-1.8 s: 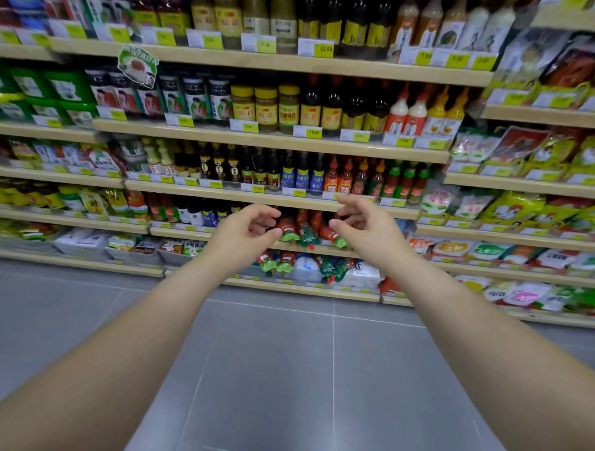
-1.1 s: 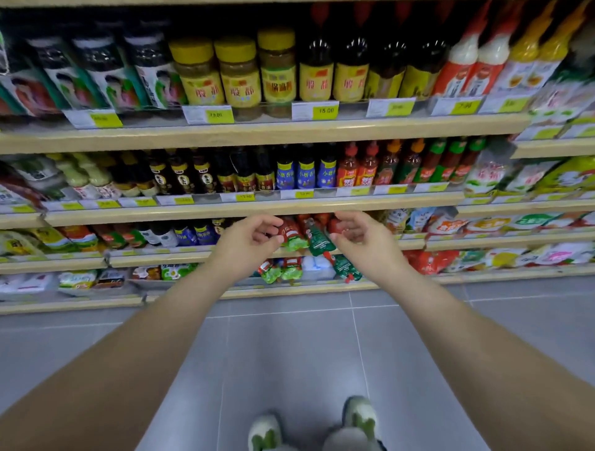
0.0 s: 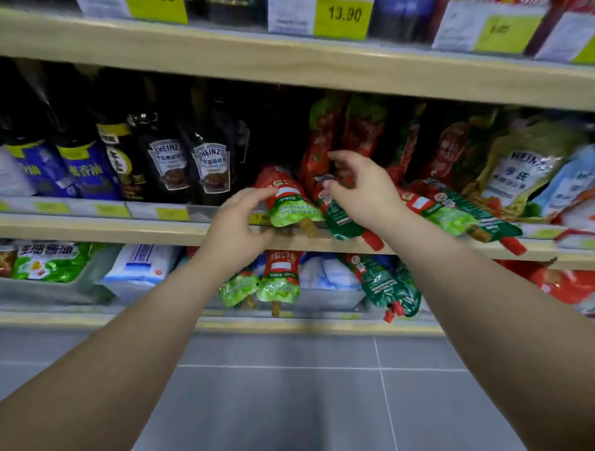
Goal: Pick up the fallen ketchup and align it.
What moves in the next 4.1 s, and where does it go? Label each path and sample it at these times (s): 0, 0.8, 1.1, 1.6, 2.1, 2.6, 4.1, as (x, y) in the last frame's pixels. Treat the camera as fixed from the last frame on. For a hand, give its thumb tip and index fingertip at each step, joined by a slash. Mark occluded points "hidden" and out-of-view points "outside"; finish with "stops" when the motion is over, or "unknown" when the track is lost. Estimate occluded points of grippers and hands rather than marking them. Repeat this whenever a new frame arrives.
red ketchup pouch with green top: (286, 198) (287, 180) (276, 166) (264, 162) stops
left hand: (273, 232)/(278, 190) (275, 168)/(278, 162) (263, 177)/(250, 140) (246, 185)/(240, 147) (316, 192)/(321, 159) (329, 189)/(333, 154) (284, 220)/(279, 208)
right hand: (326, 182)/(328, 155) (290, 185)/(288, 165) (281, 160)/(284, 152) (270, 151)/(275, 145) (366, 157)/(384, 133) (351, 149)/(371, 134) (326, 133)/(312, 94)

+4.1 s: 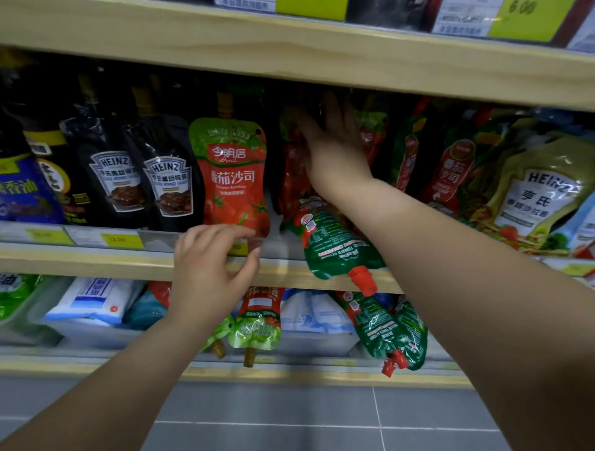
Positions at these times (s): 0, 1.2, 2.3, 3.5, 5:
red ketchup pouch with green top: (296, 163) (333, 175) (277, 177) (298, 147) (250, 160)
left hand: (256, 249)/(251, 235) (329, 208)/(302, 156) (228, 215)/(211, 175) (241, 209)/(205, 167) (205, 245)/(195, 232)
right hand: (309, 147)/(292, 103) (367, 132)/(351, 119) (292, 200)/(300, 171) (300, 165)/(316, 149) (251, 188)/(268, 167)

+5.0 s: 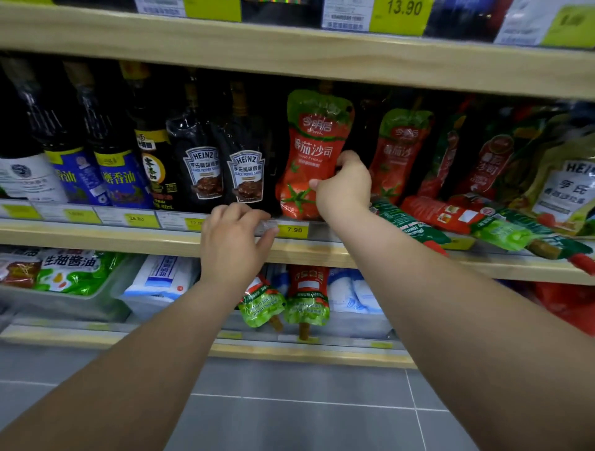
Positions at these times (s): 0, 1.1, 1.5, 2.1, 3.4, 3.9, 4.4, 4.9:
red ketchup pouch with green top: (313, 153) (302, 167) stops
red ketchup pouch with green top: (470, 222) (470, 222) (470, 222) (458, 217) (454, 180) (401, 173) (375, 176) (357, 182)
dark green ketchup pouch with red cap: (404, 223) (393, 221) (428, 216) (423, 208) (496, 228) stops
left hand: (274, 228)/(263, 217) (363, 248)/(352, 206) (409, 231)/(399, 192) (405, 217)/(401, 189) (432, 201)/(418, 155) (378, 202)/(366, 174) (339, 220)/(324, 201) (323, 227)/(310, 220)
right hand: (314, 178)/(329, 159) (404, 248)/(394, 216) (445, 219)/(427, 199) (509, 237)/(482, 209) (519, 166)/(491, 154) (397, 183)/(408, 164) (372, 172)/(378, 164) (388, 163)/(384, 169)

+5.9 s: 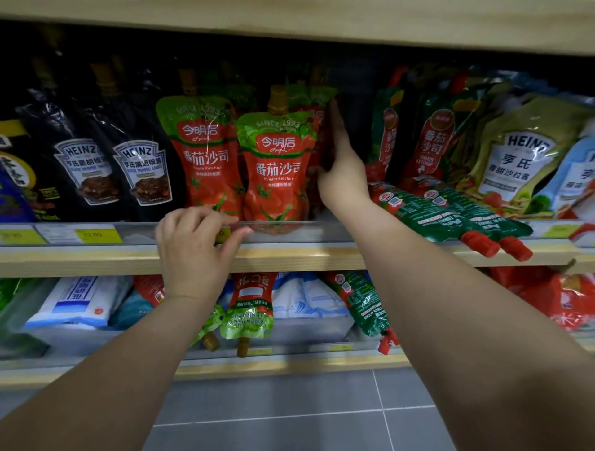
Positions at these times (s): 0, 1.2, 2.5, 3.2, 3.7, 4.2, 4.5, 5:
red ketchup pouch with green top: (316, 126) (305, 119) stops
dark green ketchup pouch with red cap: (420, 213) (430, 213) (358, 166) (336, 167) (336, 167) (336, 167) (336, 167) (361, 165)
dark green ketchup pouch with red cap: (385, 135) (385, 135) (385, 135) (392, 123) (383, 137) (375, 140) (395, 130) (395, 130)
left hand: (247, 227)/(229, 224) (385, 233)/(376, 191) (342, 207)/(329, 174) (326, 231)/(311, 217) (326, 238)/(307, 222) (331, 242)/(311, 223) (334, 220)/(316, 189) (345, 223)/(333, 180)
right hand: (321, 164)/(338, 102) (444, 235)/(422, 202) (364, 179)/(366, 160) (369, 169)/(408, 109) (370, 167)/(407, 108) (374, 172)/(394, 107) (355, 201)/(366, 155) (355, 192)/(374, 163)

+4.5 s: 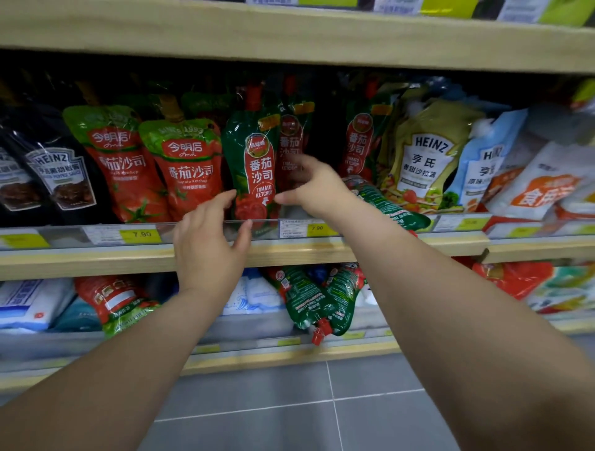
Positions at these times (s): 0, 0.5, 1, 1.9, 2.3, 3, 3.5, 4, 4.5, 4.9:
dark green ketchup pouch with red cap: (254, 169) (277, 167) stops
dark green ketchup pouch with red cap: (389, 206) (389, 206) (356, 198) (384, 184) (390, 178) (435, 159) (450, 163) (440, 159) (390, 152) (351, 162)
left hand: (249, 219)/(232, 190) (263, 222)/(251, 181) (301, 229)/(297, 189) (365, 190)/(361, 173) (372, 184)/(371, 160) (367, 169)/(338, 121) (363, 172)/(336, 124) (351, 175)/(325, 117) (336, 195)/(334, 169) (294, 204)/(260, 161)
right hand: (275, 201)/(290, 158) (273, 192)/(295, 165) (360, 247)/(358, 196) (392, 197)/(427, 153) (373, 198)/(385, 186) (427, 176)/(433, 163) (439, 181)/(450, 170) (433, 179)/(444, 165) (385, 170)/(395, 154) (347, 179)/(358, 163)

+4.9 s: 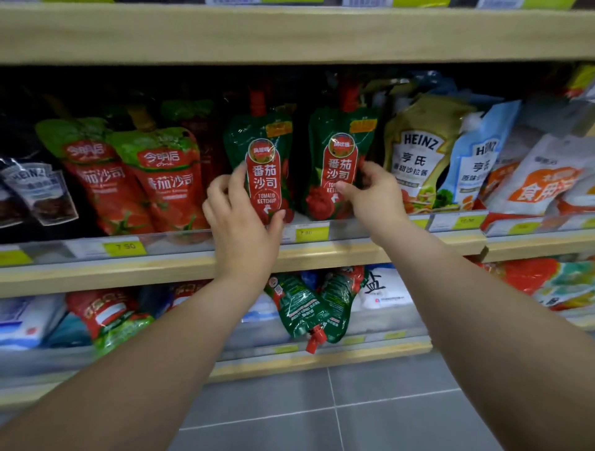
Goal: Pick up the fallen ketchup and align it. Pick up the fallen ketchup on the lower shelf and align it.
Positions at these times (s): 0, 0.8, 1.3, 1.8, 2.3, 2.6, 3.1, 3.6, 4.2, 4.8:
red ketchup pouch with green top: (96, 176) (96, 176) (96, 176) (106, 172) (136, 167) (144, 162) (148, 158) stops
red ketchup pouch with green top: (167, 181) (167, 181) (167, 181) (168, 180) (191, 170) (197, 165) (188, 165) stops
dark green ketchup pouch with red cap: (261, 169) (282, 162) stops
dark green ketchup pouch with red cap: (338, 164) (345, 162) (352, 162) stops
red ketchup pouch with green top: (189, 293) (189, 293) (189, 293) (189, 293) (189, 293) (189, 293) (189, 293) (181, 309) (175, 312) (150, 248)
left hand: (279, 210)/(241, 168) (288, 193)/(251, 130) (196, 206)/(174, 183) (136, 213)/(60, 165) (153, 202)/(85, 142) (159, 197)/(98, 140) (118, 276)/(112, 254) (117, 342)/(119, 316) (164, 319)/(161, 292) (107, 232)/(107, 223)
right hand: (335, 181)/(346, 164) (339, 186)/(360, 168) (237, 203)/(256, 153) (168, 214)/(174, 145) (199, 199)/(200, 124) (203, 195)/(207, 123) (159, 273)/(161, 251) (192, 346)/(170, 316) (182, 295)/(172, 287) (147, 285)/(171, 237)

